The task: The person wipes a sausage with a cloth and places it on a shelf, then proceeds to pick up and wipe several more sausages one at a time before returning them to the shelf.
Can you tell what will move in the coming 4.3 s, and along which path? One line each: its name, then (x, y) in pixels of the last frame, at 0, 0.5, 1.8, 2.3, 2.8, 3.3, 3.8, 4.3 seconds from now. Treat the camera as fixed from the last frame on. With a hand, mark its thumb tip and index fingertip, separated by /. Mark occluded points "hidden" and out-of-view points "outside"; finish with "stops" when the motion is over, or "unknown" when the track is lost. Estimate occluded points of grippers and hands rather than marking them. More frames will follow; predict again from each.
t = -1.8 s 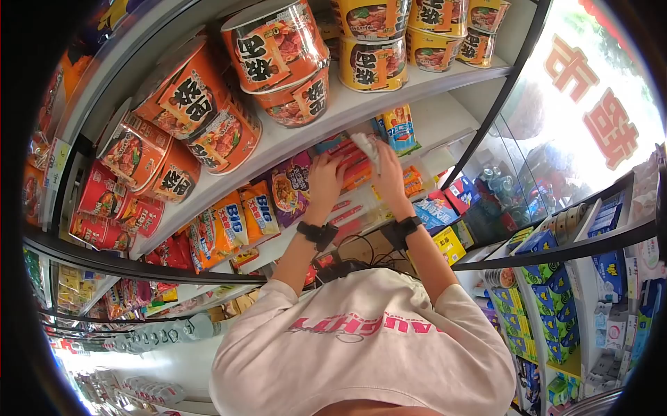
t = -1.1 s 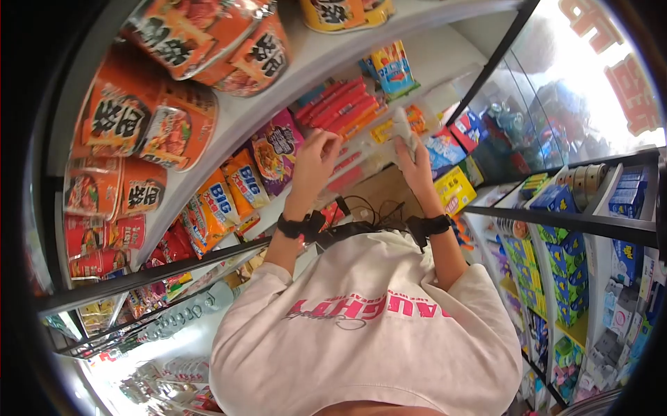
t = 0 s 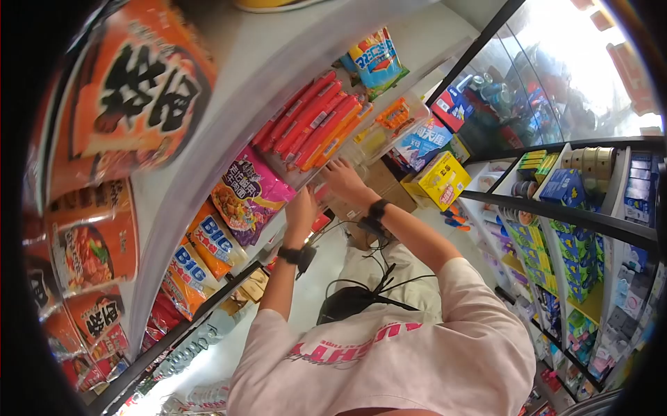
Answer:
grey-white wiping cloth: hidden (323, 234) (576, 310) (560, 304) (586, 342) (593, 274) (587, 275) (584, 272)
red-wrapped sausage stick: (321, 191) hidden outside (551, 397) outside (580, 366) stops
left hand: (313, 187)/(308, 185) (309, 233)/(307, 225) (415, 354)/(417, 346) (469, 376)/(471, 354) (468, 400)/(473, 368) (513, 350)/(501, 341) (512, 353)/(495, 347) (509, 353)/(489, 348)
right hand: (331, 182)/(321, 168) (325, 253)/(316, 225) (583, 312)/(566, 304) (575, 291)/(564, 298) (584, 344)/(568, 356) (596, 273)/(589, 274) (594, 269)/(587, 272) (591, 268)/(582, 268)

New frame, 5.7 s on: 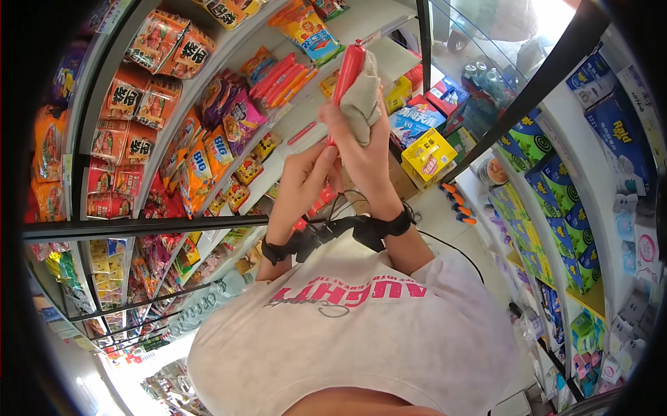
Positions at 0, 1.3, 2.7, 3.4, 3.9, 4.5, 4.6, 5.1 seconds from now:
grey-white wiping cloth: (363, 101) (243, 131) (298, 71) (310, 93) (306, 122) (315, 126) (316, 127) (317, 111)
red-wrapped sausage stick: (346, 83) (219, 121) (273, 69) (267, 75) hidden hidden hidden hidden
left hand: (333, 151)/(340, 167) (224, 127)/(226, 119) (275, 82)/(270, 78) (292, 128)/(293, 126) (310, 148)/(308, 150) (296, 141)/(297, 141) (300, 143)/(300, 140) (279, 146)/(278, 148)
right hand: (335, 106)/(337, 99) (234, 140)/(246, 140) (294, 63)/(291, 72) (311, 79)/(305, 89) (301, 125)/(306, 124) (303, 135)/(306, 129) (309, 128)/(316, 119) (311, 111)/(314, 114)

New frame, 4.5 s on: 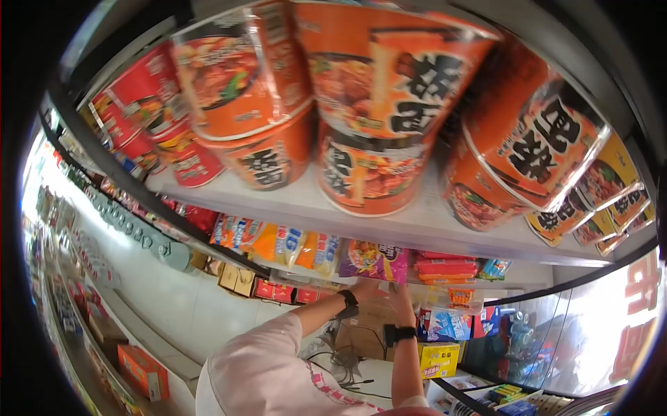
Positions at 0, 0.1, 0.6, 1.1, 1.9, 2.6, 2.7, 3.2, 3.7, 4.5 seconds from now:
grey-white wiping cloth: (408, 294) (408, 294) (455, 341) (479, 398) outside (235, 402) (221, 400) outside outside (435, 391)
red-wrapped sausage stick: (393, 289) (393, 288) (421, 346) outside outside (199, 410) (190, 410) outside outside outside
left hand: (383, 290)/(382, 287) (384, 295)/(384, 290) (402, 346)/(397, 342) outside/(434, 413) outside (198, 412)/(200, 400) (185, 403)/(188, 393) outside outside (376, 395)/(357, 398)
right hand: (389, 284)/(393, 277) (403, 292)/(413, 286) (452, 342)/(447, 338) (502, 390)/(490, 400) outside outside/(222, 405) (205, 415)/(208, 402) outside outside (432, 408)/(422, 403)

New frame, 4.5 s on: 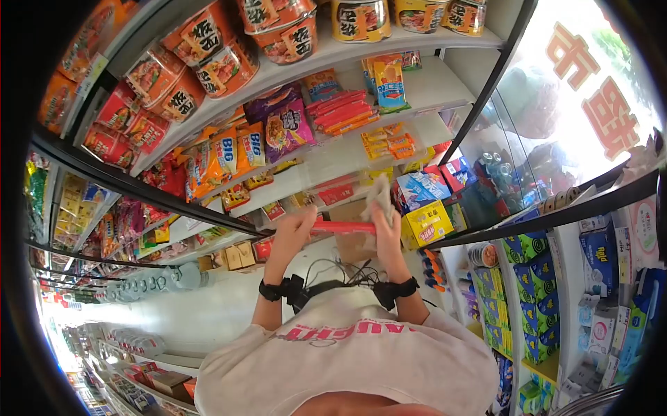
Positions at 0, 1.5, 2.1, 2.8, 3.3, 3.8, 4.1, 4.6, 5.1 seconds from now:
grey-white wiping cloth: (379, 200) (422, 89) (419, 94) stops
red-wrapped sausage stick: (344, 227) (255, 161) (294, 156) (318, 149) (270, 147) (244, 175) (242, 177) (256, 166) (299, 151)
red-wrapped sausage stick: hidden hidden hidden hidden (336, 115) (336, 115) (333, 113) (347, 118) (400, 170)
left hand: (316, 212)/(312, 231) (236, 165)/(236, 161) (265, 147)/(272, 159) (312, 164)/(310, 148) (264, 149)/(244, 138) (235, 169)/(232, 162) (233, 168)/(234, 160) (256, 155)/(257, 150) (292, 143)/(303, 143)
right hand: (375, 207)/(369, 211) (406, 86)/(428, 76) (317, 156)/(314, 147) (339, 140)/(338, 128) (331, 115)/(329, 105) (326, 121)/(320, 111) (326, 118)/(321, 111) (341, 113)/(344, 103) (405, 154)/(407, 154)

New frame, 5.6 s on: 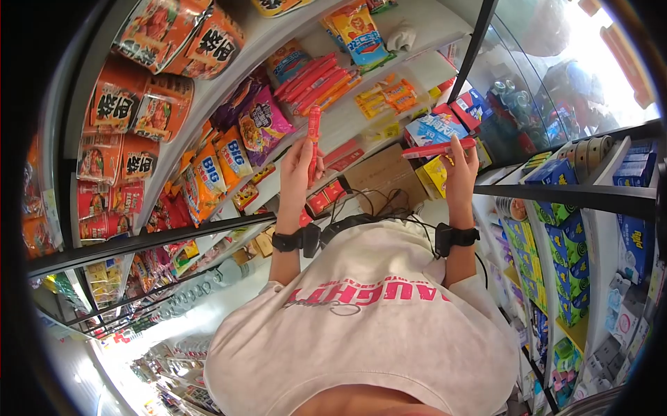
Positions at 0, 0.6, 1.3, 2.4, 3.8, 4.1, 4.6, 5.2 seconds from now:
red-wrapped sausage stick: (314, 140) (340, 141) (298, 142) (304, 135) (390, 167) (373, 155) (349, 157) (337, 139)
red-wrapped sausage stick: (438, 149) (450, 137) (438, 139) (435, 143) (397, 170) (380, 160) (356, 164) (338, 144)
left hand: (307, 142)/(320, 146) (332, 139)/(342, 138) (293, 145)/(306, 141) (303, 141)/(311, 139) (391, 170)/(390, 162) (366, 164)/(371, 153) (346, 164)/(355, 154) (336, 150)/(337, 130)
right hand: (456, 140)/(457, 140) (467, 143)/(468, 140) (425, 153)/(428, 143) (421, 169)/(436, 157) (407, 176)/(409, 166) (382, 163)/(384, 157) (367, 146)/(367, 148) (342, 131)/(349, 130)

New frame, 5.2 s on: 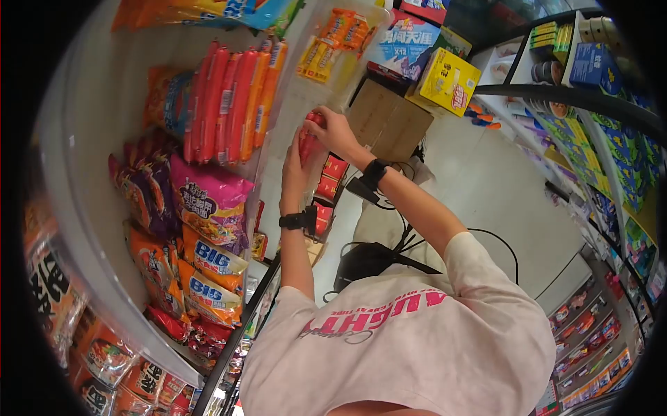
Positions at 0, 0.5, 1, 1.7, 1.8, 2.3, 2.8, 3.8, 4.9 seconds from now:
red-wrapped sausage stick: (306, 137) (269, 117) (253, 104) (252, 103) (251, 104) (252, 105) (249, 109) (247, 103) hidden
red-wrapped sausage stick: (312, 139) (277, 119) (260, 106) (259, 105) (258, 105) (261, 112) (254, 111) (253, 105) hidden
left hand: (316, 150)/(299, 127) (281, 131)/(262, 119) (260, 120)/(245, 110) (255, 121)/(249, 111) (254, 121)/(248, 113) (263, 121)/(254, 118) (254, 119)/(247, 118) (254, 115)/(246, 114) (347, 192)/(352, 170)
right hand: (307, 123)/(313, 115) (346, 131)/(349, 121) (390, 148)/(390, 144) (394, 152)/(393, 150) (395, 153)/(392, 151) (393, 146)/(390, 143) (523, 202)/(506, 204) (439, 164)/(436, 186) (468, 235)/(450, 249)

